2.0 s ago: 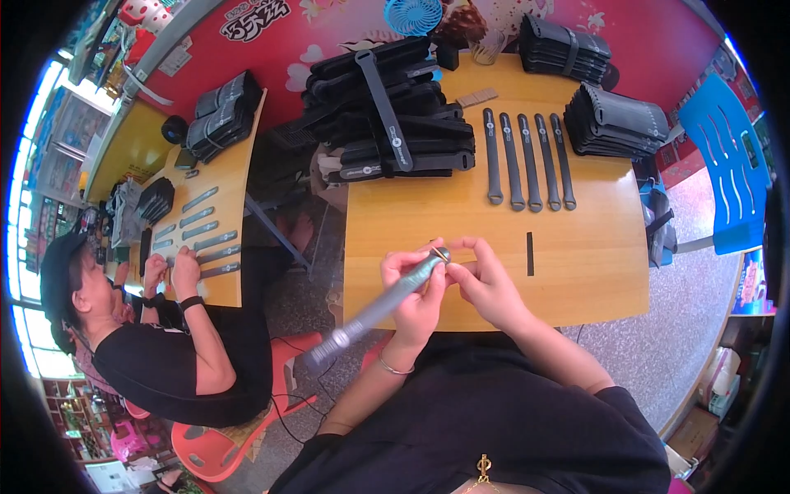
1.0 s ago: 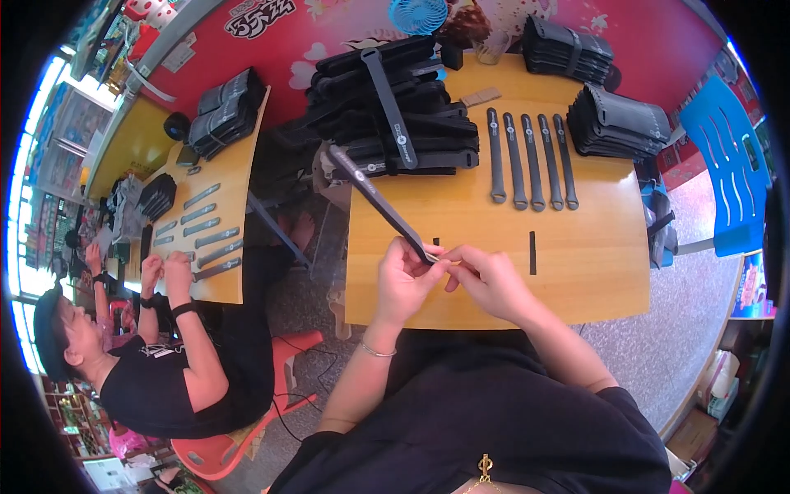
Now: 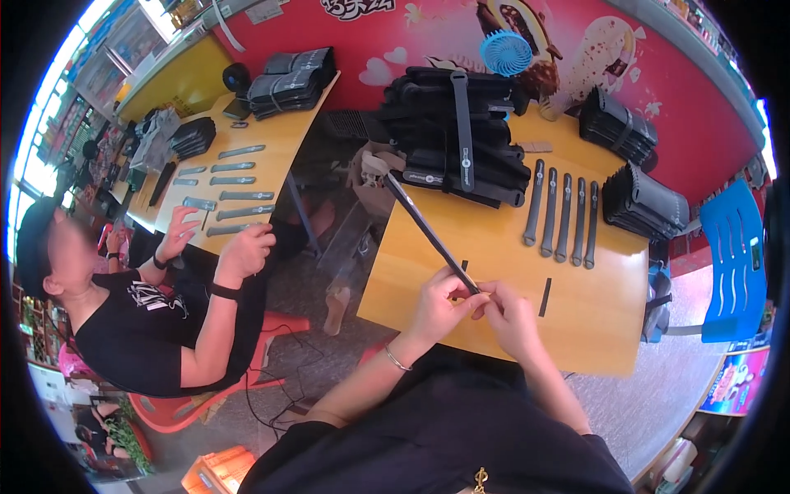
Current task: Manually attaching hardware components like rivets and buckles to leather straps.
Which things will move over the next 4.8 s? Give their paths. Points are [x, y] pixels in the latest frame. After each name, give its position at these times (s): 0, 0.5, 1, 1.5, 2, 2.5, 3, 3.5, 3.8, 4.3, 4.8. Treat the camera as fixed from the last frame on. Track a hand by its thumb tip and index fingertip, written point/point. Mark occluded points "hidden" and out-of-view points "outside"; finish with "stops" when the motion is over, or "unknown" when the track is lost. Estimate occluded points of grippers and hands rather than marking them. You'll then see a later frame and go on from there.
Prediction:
gray hook-and-loop strap with white logo: [431, 233] [448, 235] [442, 228] [513, 278] [439, 254] [460, 246] [516, 283] [570, 267] [572, 263] [612, 267] [647, 280]
thin stack of gray hook-and-loop straps with white logo: [431, 233] [449, 233] [443, 227] [514, 256] [441, 257] [455, 246] [503, 257] [491, 305] [475, 301] [409, 260] [410, 243]
thin wooden pick: hidden hidden hidden hidden [478, 304] [502, 302] [517, 325] [573, 298] [578, 293] [613, 309] [658, 303]
left hand: [484, 292]/[475, 291] [487, 299]/[477, 299] [488, 290]/[483, 293] [499, 320]/[484, 323] [471, 289]/[476, 275] [465, 280]/[473, 267] [497, 302]/[508, 293] [466, 329]/[476, 329] [444, 325]/[452, 326] [394, 294]/[405, 293] [422, 290]/[422, 282]
right hand: [490, 296]/[482, 289] [501, 303]/[490, 298] [498, 293]/[490, 279] [539, 263]/[531, 248] [504, 307]/[493, 293] [493, 313]/[496, 280] [523, 275]/[514, 279] [610, 246]/[603, 242] [622, 243]/[613, 236] [661, 267]/[652, 259] [692, 307]/[665, 287]

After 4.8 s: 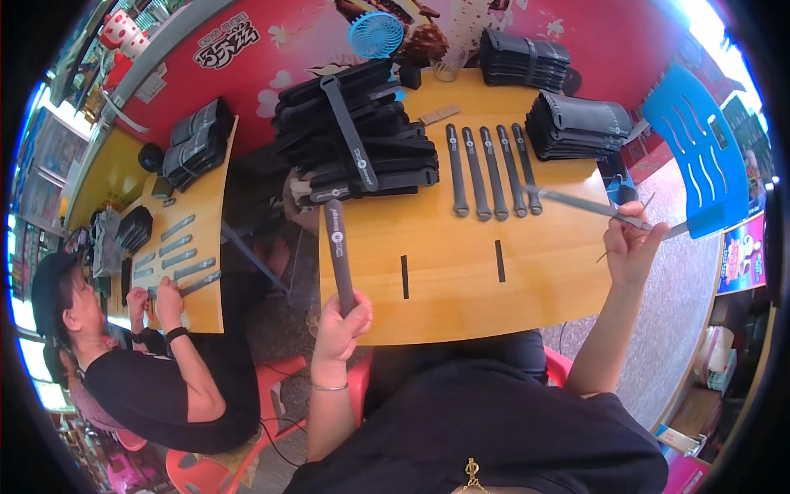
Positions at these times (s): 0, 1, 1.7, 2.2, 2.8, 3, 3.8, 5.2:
gray hook-and-loop strap with white logo: [601, 210] [555, 218] stops
thin stack of gray hook-and-loop straps with white logo: [341, 263] [349, 258] [343, 254] [335, 262] [328, 285] [331, 301] [330, 290] [352, 330]
thin wooden pick: [623, 228] hidden [459, 274] [425, 286] [423, 284] [420, 284] [420, 275] [426, 278]
left hand: [370, 303]/[367, 295] [371, 282]/[387, 258] [397, 275]/[388, 247] [402, 276]/[390, 256] [404, 275]/[388, 262] [405, 276]/[388, 263] [405, 274]/[389, 264] [410, 280]/[398, 273]
right hand: [665, 219]/[626, 209] [558, 249]/[563, 226] [480, 274]/[462, 259] [447, 291]/[441, 283] [441, 289]/[437, 283] [438, 290]/[432, 283] [445, 276]/[438, 272] [440, 279]/[432, 257]

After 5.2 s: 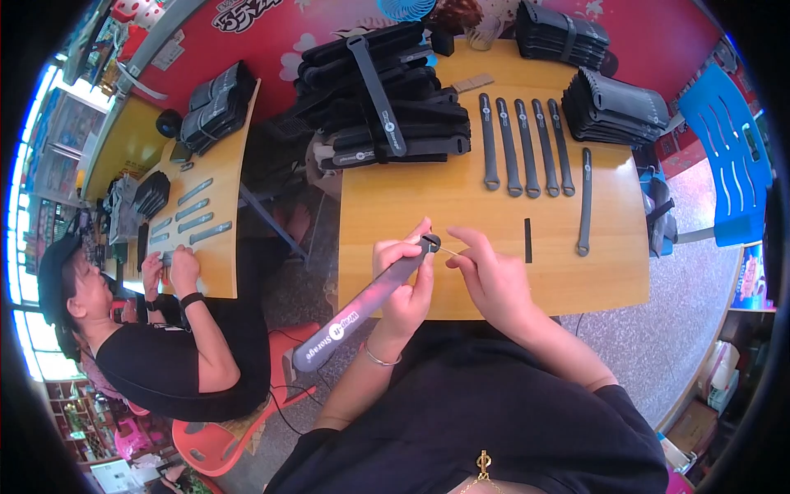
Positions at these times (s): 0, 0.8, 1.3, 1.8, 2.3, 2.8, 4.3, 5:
thin stack of gray hook-and-loop straps with white logo: [369, 303] [364, 288] [357, 236] [364, 269] [381, 289] [381, 300] [374, 214] [377, 208]
left hand: [434, 253]/[422, 245] [438, 256]/[422, 233] [430, 243]/[406, 213] [429, 236]/[428, 221] [429, 239]/[436, 253] [426, 246]/[436, 261] [454, 258]/[443, 264] [453, 257]/[434, 272]
right hand: [465, 255]/[459, 231] [463, 253]/[453, 238] [461, 254]/[453, 238] [458, 250]/[457, 237] [456, 250]/[461, 243] [452, 256]/[449, 238] [465, 259]/[457, 249] [464, 259]/[456, 253]

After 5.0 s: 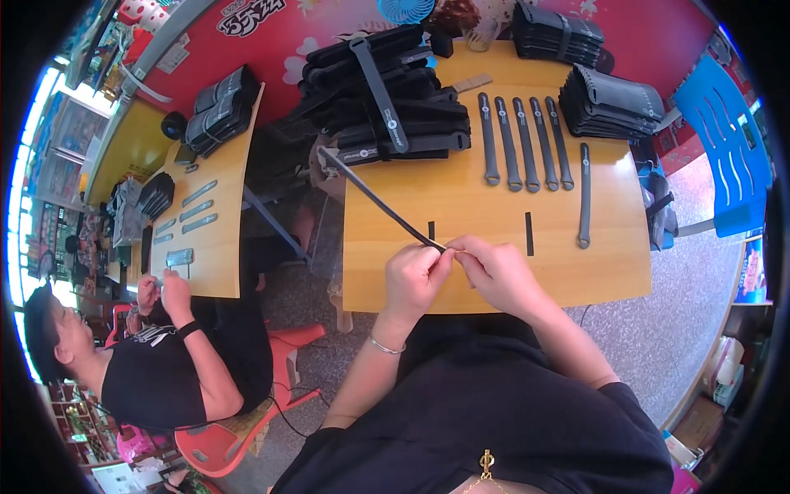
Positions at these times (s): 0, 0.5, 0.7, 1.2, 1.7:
thin stack of gray hook-and-loop straps with white logo: [380, 204] [368, 194] [373, 208] [388, 209] [403, 212]
thin wooden pick: hidden [439, 240] [439, 244] [438, 237] [463, 273]
left hand: [456, 250]/[437, 266] [452, 249]/[433, 262] [450, 258]/[426, 274] [438, 265]/[431, 273] [450, 268]/[449, 234]
right hand: [466, 252]/[458, 246] [466, 249]/[457, 238] [477, 247]/[461, 235] [474, 241]/[456, 230] [478, 275]/[469, 259]

